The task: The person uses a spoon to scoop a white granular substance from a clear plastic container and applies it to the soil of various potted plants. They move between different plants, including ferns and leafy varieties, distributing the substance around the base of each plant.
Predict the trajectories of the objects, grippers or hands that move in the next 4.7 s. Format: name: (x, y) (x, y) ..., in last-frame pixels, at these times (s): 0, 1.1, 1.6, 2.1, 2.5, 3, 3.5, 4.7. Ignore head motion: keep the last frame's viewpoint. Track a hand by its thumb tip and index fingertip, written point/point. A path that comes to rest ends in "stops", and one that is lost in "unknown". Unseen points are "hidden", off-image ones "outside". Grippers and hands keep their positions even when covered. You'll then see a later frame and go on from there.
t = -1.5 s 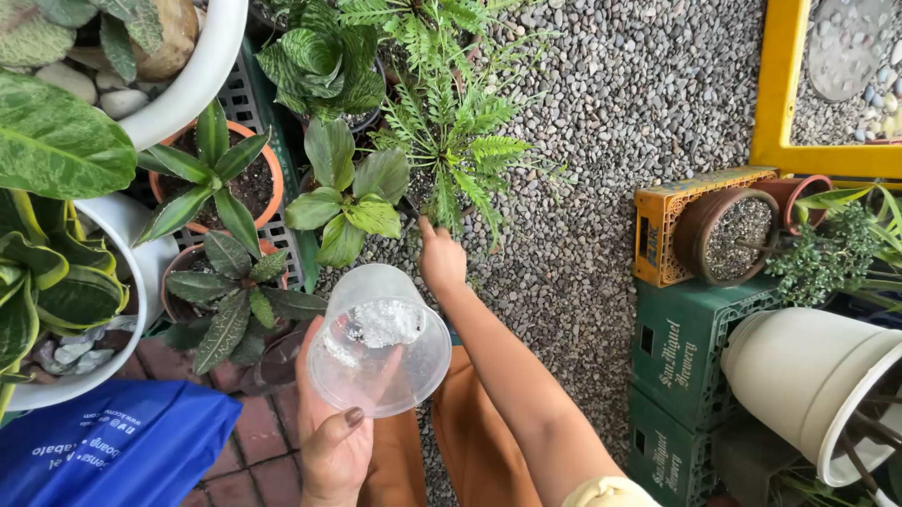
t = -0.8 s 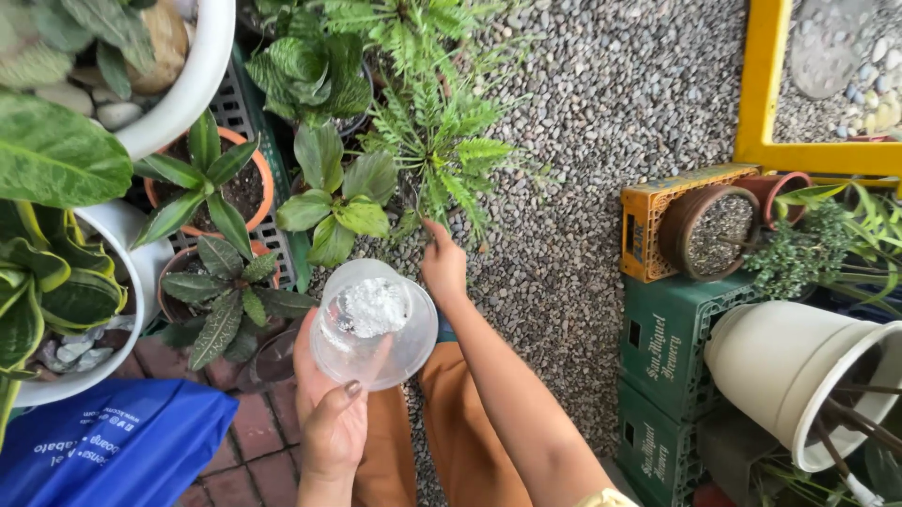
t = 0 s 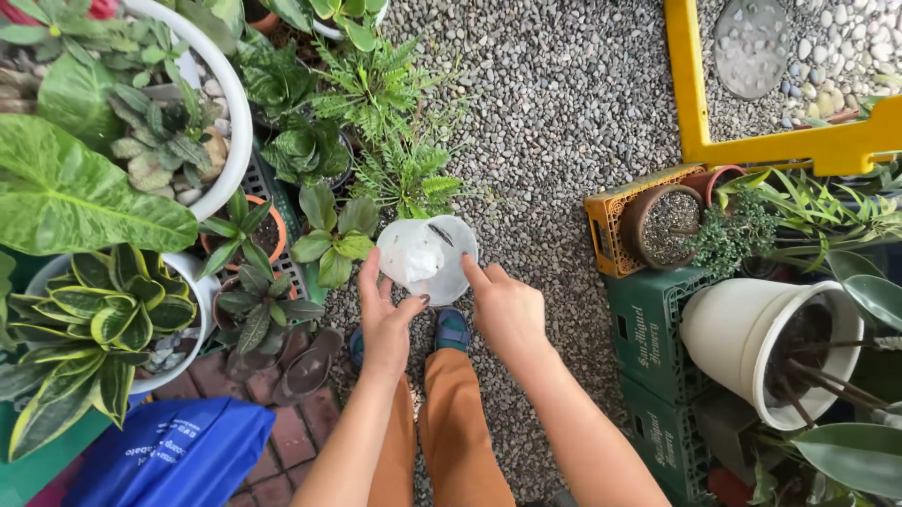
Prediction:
clear plastic container with white granules: (426, 259) (463, 163) (427, 180) (416, 192) stops
metal spoon: (454, 246) (508, 167) (492, 145) (423, 110) (419, 114) hidden hidden (412, 101)
left hand: (418, 303)/(378, 250) (458, 195)/(419, 164) (423, 211)/(386, 181) (412, 221)/(377, 195) stops
right hand: (481, 292)/(465, 260) (541, 186)/(523, 172) (516, 159)/(501, 148) (439, 127)/(430, 114) (434, 128)/(428, 113) (447, 132)/(429, 114) (446, 132)/(430, 121) (427, 109)/(419, 103)

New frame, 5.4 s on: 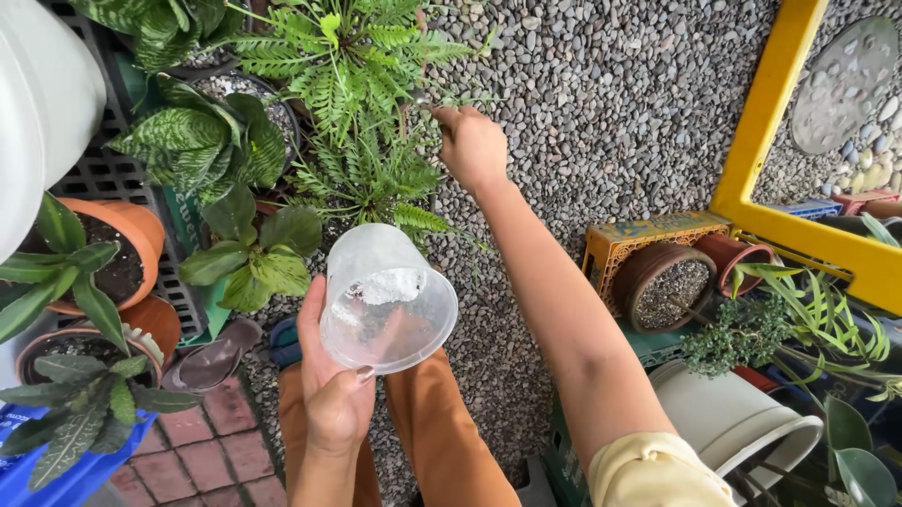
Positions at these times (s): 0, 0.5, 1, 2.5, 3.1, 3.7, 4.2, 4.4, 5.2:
clear plastic container with white granules: (386, 299) (384, 300) (391, 298) (376, 311) (420, 311) (306, 303) (286, 277) (281, 266) (272, 351)
metal spoon: (427, 107) (436, 109) (423, 103) (468, 167) (453, 304) (359, 304) (328, 271) (327, 268) (276, 138)
left hand: (360, 376)/(321, 277) (359, 374)/(323, 278) (366, 373)/(327, 277) (353, 388)/(306, 295) (402, 380)/(343, 288) (288, 377)/(218, 286) (277, 349)/(204, 256) (267, 334)/(201, 252) (236, 423)/(210, 330)
right hand: (444, 127)/(431, 110) (453, 133)/(440, 116) (450, 126)/(430, 106) (496, 199)/(485, 179) (498, 354)/(475, 318) (406, 342)/(388, 307) (362, 312)/(344, 277) (368, 317)/(350, 280) (306, 170)/(294, 146)

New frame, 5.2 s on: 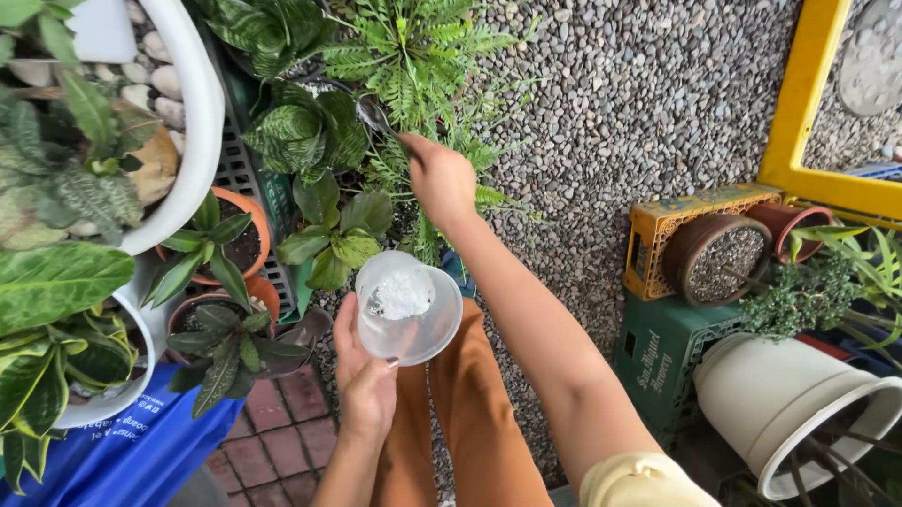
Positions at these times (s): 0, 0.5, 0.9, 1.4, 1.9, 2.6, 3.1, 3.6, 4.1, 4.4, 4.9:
clear plastic container with white granules: (406, 307) (403, 296) (404, 292) (405, 289) (392, 268) (453, 203) (432, 199) (391, 271) stops
metal spoon: (389, 131) (376, 114) (374, 120) (373, 124) (417, 133) (478, 188) (483, 199) (407, 133) (370, 103) stops
left hand: (387, 363)/(354, 293) (385, 346)/(354, 280) (386, 342)/(354, 276) (386, 339)/(355, 274) (381, 318)/(341, 258) (445, 251)/(397, 193) (423, 249)/(373, 195) (376, 319)/(340, 263) (368, 327)/(338, 266) stops
right hand: (414, 157)/(403, 137) (397, 154)/(384, 125) (393, 156)/(382, 128) (392, 161)/(381, 131) (445, 164)/(436, 142) (503, 224)/(492, 197) (517, 225)/(503, 203) (435, 151)/(422, 133) (392, 141)/(380, 115) (382, 139)/(371, 117) (383, 135)/(374, 114)

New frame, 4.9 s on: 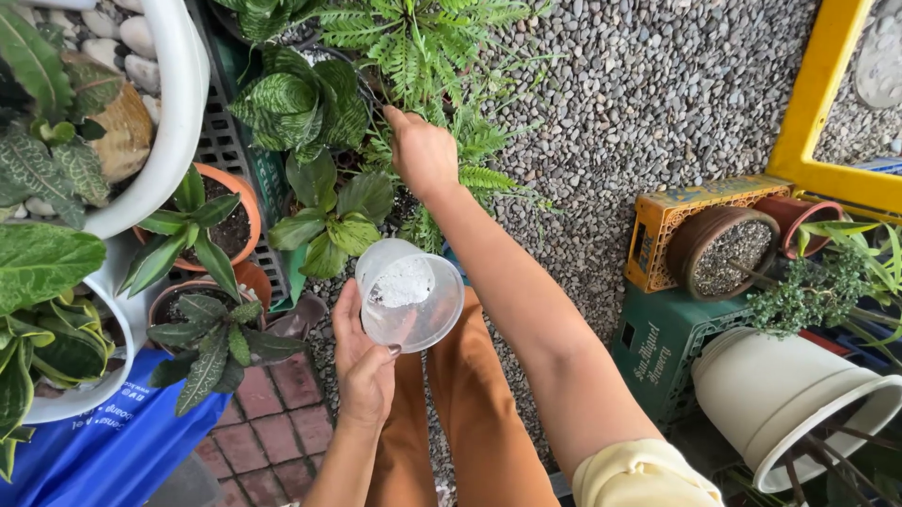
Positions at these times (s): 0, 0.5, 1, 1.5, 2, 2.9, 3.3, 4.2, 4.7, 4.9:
clear plastic container with white granules: (407, 296) (405, 299) (400, 296) (439, 246) (480, 164) (558, 39) (511, 62) (408, 181) stops
metal spoon: (376, 100) (373, 124) (432, 135) (501, 274) (515, 148) (622, 18) (596, 52) outside outside outside
left hand: (387, 351)/(354, 280) (387, 353)/(352, 282) (385, 351)/(343, 283) (422, 315)/(361, 231) (473, 235)/(407, 154) (570, 106)/(484, 50) (522, 123)/(437, 79) (411, 235)/(350, 185) (406, 230)/(350, 179) (407, 230)/(351, 178)
right hand: (397, 134)/(387, 110) (392, 161)/(382, 133) (464, 171)/(450, 149) (552, 318)/(532, 282) (546, 197)/(536, 158) (669, 63)/(649, 21) (657, 77)/(629, 56) (365, 16)/outside (356, 25)/outside (349, 28)/(325, 3)

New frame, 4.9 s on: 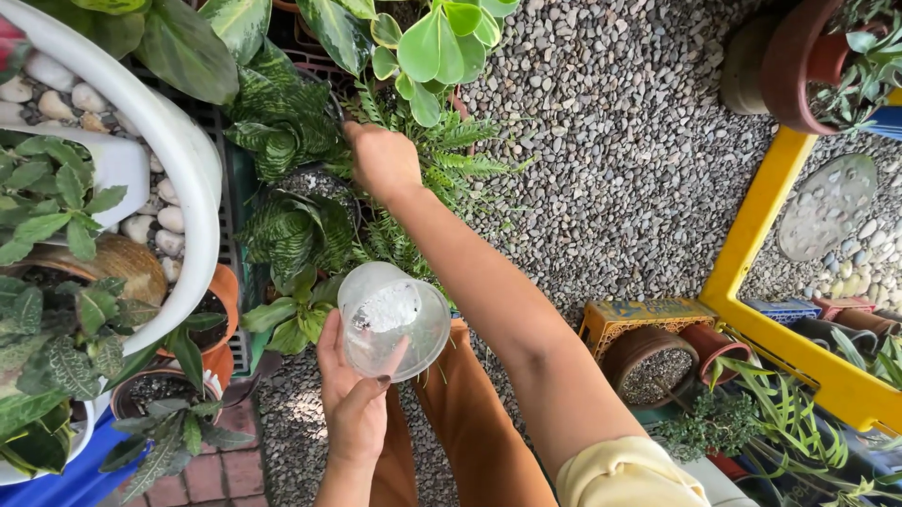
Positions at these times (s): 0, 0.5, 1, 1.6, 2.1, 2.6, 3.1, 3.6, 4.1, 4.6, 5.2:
clear plastic container with white granules: (392, 321) (392, 319) (390, 317) (394, 310) (434, 236) (497, 228) (482, 225) (433, 291) (387, 323) (384, 314) (386, 311)
metal spoon: (338, 114) (340, 109) (339, 111) (345, 106) (527, 215) (520, 222) (539, 229) (493, 180) (356, 119) (346, 111) (343, 108)
left hand: (381, 383)/(338, 310) (381, 377)/(340, 309) (377, 378)/(338, 307) (382, 370)/(341, 300) (424, 288)/(374, 228) (499, 285)/(439, 221) (484, 282)/(422, 226) (424, 344)/(379, 285) (380, 379)/(338, 321) (376, 369)/(334, 310) (378, 364)/(335, 305)
right hand: (363, 153)/(346, 128) (371, 148)/(349, 112) (381, 151)/(348, 115) (386, 161)/(353, 115) (579, 259)/(558, 229) (541, 269)/(535, 233) (577, 268)/(561, 238) (538, 219)/(518, 189) (375, 143)/(362, 121) (370, 146)/(358, 119) (373, 147)/(353, 112)

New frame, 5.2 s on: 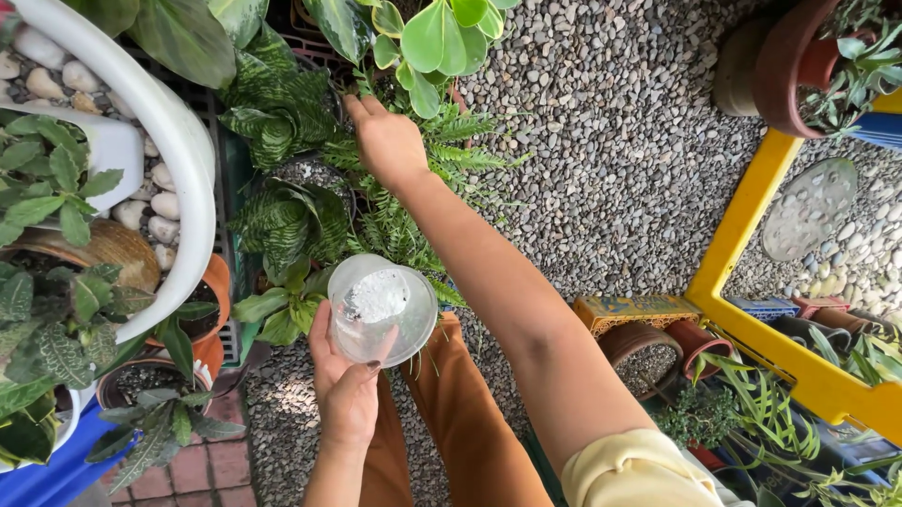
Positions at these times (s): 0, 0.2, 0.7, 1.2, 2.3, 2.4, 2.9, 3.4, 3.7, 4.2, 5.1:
clear plastic container with white granules: (381, 310) (383, 308) (379, 306) (414, 264) (364, 301) (367, 307) (380, 332) (420, 368) (509, 389) (683, 341) (671, 235)
metal spoon: (340, 93) (341, 97) (387, 116) (497, 302) (409, 325) (411, 318) (410, 340) (449, 361) (521, 399) (702, 371) (688, 254)
left hand: (372, 366)/(327, 301) (373, 365)/(329, 300) (366, 362)/(326, 298) (401, 324)/(347, 253) (363, 374)/(289, 287) (362, 379)/(292, 290) (373, 404)/(306, 311) (398, 440)/(349, 332) (482, 462)/(444, 351) (661, 402)/(627, 307) (664, 297)/(606, 233)
right hand: (370, 135)/(349, 97) (371, 140)/(352, 101) (420, 150)/(405, 121) (548, 344)/(526, 310) (457, 391)/(433, 354) (458, 384)/(434, 345) (447, 399)/(427, 364) (474, 424)/(464, 386) (528, 455)/(533, 419) (710, 421)/(716, 389) (721, 294)/(712, 267)

